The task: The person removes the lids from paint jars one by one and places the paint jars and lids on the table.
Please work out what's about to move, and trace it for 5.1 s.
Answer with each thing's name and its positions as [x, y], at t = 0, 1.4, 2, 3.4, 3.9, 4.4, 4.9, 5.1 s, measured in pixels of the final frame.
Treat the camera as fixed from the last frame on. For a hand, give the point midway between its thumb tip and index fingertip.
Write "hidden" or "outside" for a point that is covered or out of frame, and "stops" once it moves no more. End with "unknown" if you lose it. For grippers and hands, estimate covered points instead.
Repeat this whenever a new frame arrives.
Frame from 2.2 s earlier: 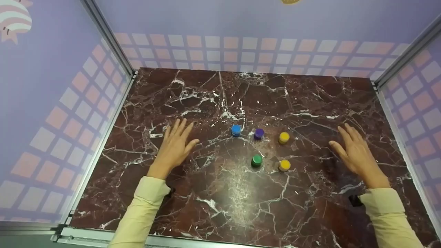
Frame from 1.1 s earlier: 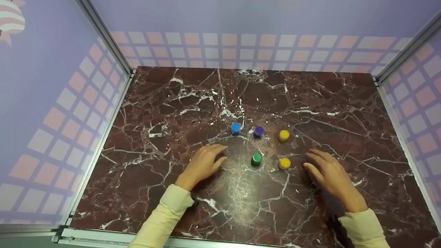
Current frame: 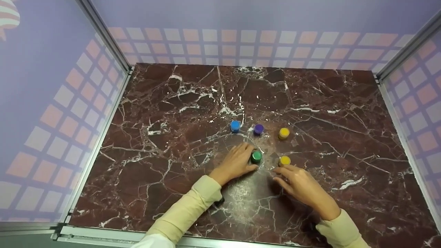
green paint jar: [256, 160] [243, 164] [234, 170] hidden hidden hidden hidden hidden
green jar lid: [257, 156] [245, 162] [236, 168] [235, 174] [236, 173] hidden hidden hidden
left hand: [254, 154] [245, 161] [237, 165] [235, 174] stops
right hand: [271, 172] [248, 166] [236, 164] [232, 172] [233, 171] [232, 173] stops

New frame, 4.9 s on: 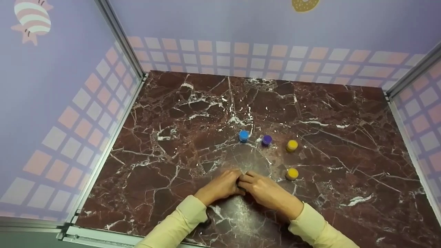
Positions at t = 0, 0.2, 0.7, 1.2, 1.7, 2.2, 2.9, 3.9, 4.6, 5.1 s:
right hand: [240, 184] [240, 186] [250, 170] [242, 179] [241, 181] [239, 181] [239, 183] [246, 174] [240, 179] [238, 180]

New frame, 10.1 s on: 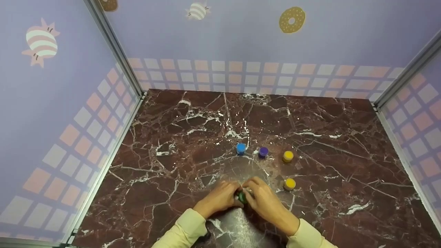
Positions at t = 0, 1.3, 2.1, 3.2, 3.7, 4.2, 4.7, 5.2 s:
right hand: [241, 187] [239, 194] [239, 199] [249, 178] [238, 190] [239, 193] [236, 195] [237, 196]

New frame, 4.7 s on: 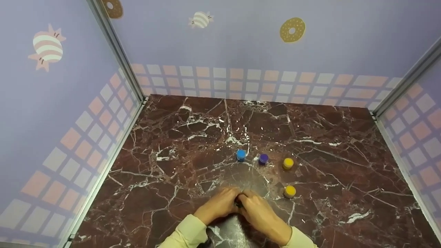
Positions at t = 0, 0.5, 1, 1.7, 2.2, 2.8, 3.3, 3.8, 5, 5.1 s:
green paint jar: hidden hidden hidden [243, 204] [239, 202] [222, 192] [210, 183] [205, 174] [200, 153] [200, 152]
green jar lid: [241, 202] [241, 204] [243, 204] [253, 200] [256, 200] [254, 200] [253, 202] [252, 202] [248, 199] [248, 199]
left hand: [240, 202] [242, 202] [239, 202] [241, 203] [237, 200] [222, 189] [210, 182] [204, 172] [200, 150] [200, 150]
right hand: [236, 202] [237, 202] [241, 201] [250, 197] [254, 196] [251, 197] [251, 200] [250, 200] [247, 196] [247, 196]

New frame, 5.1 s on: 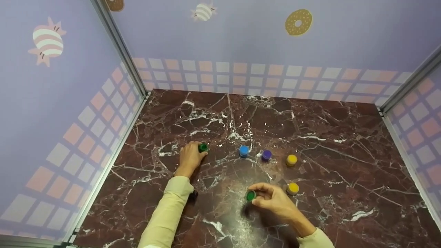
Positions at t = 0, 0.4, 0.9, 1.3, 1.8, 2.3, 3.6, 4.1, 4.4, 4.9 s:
green jar lid: [250, 196] [251, 195] [248, 189] [243, 183] [238, 182] [233, 178] [216, 156] [215, 151] stops
right hand: [249, 193] [250, 192] [246, 186] [240, 180] [234, 179] [229, 176] [212, 155] [212, 148] stops

